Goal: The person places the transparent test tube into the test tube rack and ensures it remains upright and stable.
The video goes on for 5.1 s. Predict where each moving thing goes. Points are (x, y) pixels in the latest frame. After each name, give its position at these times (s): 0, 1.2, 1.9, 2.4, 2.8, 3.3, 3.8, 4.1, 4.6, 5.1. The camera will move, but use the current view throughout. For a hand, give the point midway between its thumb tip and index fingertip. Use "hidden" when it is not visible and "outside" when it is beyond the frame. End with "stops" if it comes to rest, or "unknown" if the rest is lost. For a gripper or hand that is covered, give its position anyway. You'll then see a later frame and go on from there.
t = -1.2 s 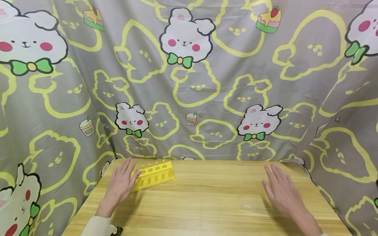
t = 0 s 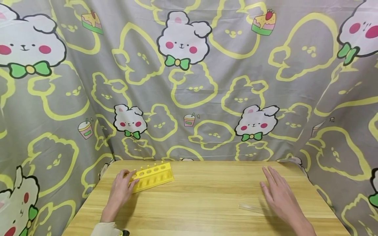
right hand: (264, 177) (251, 178) (232, 175) (218, 172) (207, 171) (197, 170) (186, 169) (182, 168) (174, 167) (167, 168)

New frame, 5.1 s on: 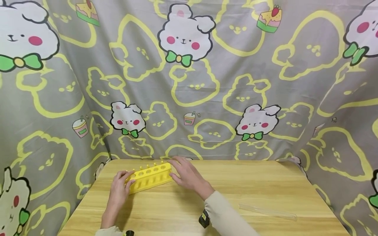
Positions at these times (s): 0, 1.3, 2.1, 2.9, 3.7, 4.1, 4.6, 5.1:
right hand: (168, 168) (159, 169) (158, 170) (158, 170) (158, 170) (160, 171) (163, 171) (165, 172)

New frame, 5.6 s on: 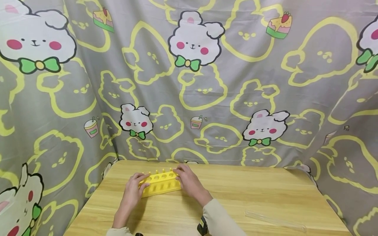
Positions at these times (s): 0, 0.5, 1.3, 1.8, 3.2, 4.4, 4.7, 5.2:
yellow test tube rack: (161, 183) (163, 184) (168, 185) (172, 187) (184, 188) (198, 187) (200, 187) (202, 187)
left hand: (149, 181) (152, 181) (157, 182) (160, 183) (172, 185) (185, 183) (186, 183) (188, 182)
right hand: (174, 175) (177, 176) (183, 179) (187, 180) (200, 183) (214, 183) (216, 183) (218, 184)

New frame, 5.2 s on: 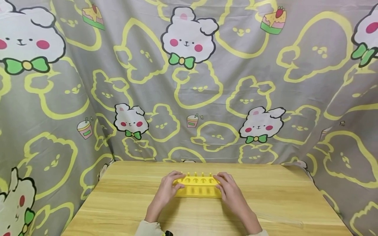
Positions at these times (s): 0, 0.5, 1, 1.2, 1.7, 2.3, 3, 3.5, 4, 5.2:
right hand: (215, 182) (216, 183) (218, 183) (221, 185) (231, 190) (242, 199) (249, 210) (253, 216) (258, 218) (264, 217)

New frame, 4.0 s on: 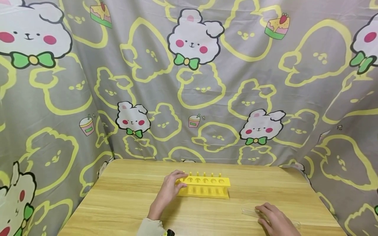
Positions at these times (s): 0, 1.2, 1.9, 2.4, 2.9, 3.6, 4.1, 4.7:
transparent test tube: (270, 218) (269, 215) (267, 205) (270, 196) (270, 188) (263, 180) (264, 176) (262, 171)
right hand: (257, 218) (263, 216) (264, 206) (268, 194) (266, 186) (261, 176) (263, 171) (262, 166)

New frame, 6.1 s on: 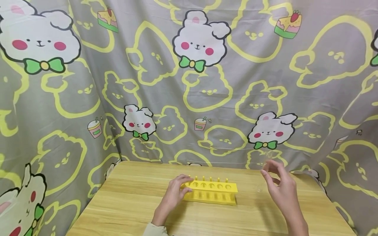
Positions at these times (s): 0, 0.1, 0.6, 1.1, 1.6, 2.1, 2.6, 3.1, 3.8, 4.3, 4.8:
transparent test tube: (263, 172) (262, 172) (257, 172) (252, 171) (250, 171) (245, 170) (241, 170) (237, 168) (234, 168) (232, 167) (230, 168)
right hand: (267, 169) (266, 169) (259, 169) (254, 169) (252, 168) (247, 168) (242, 168) (238, 167) (234, 166) (232, 166) (230, 167)

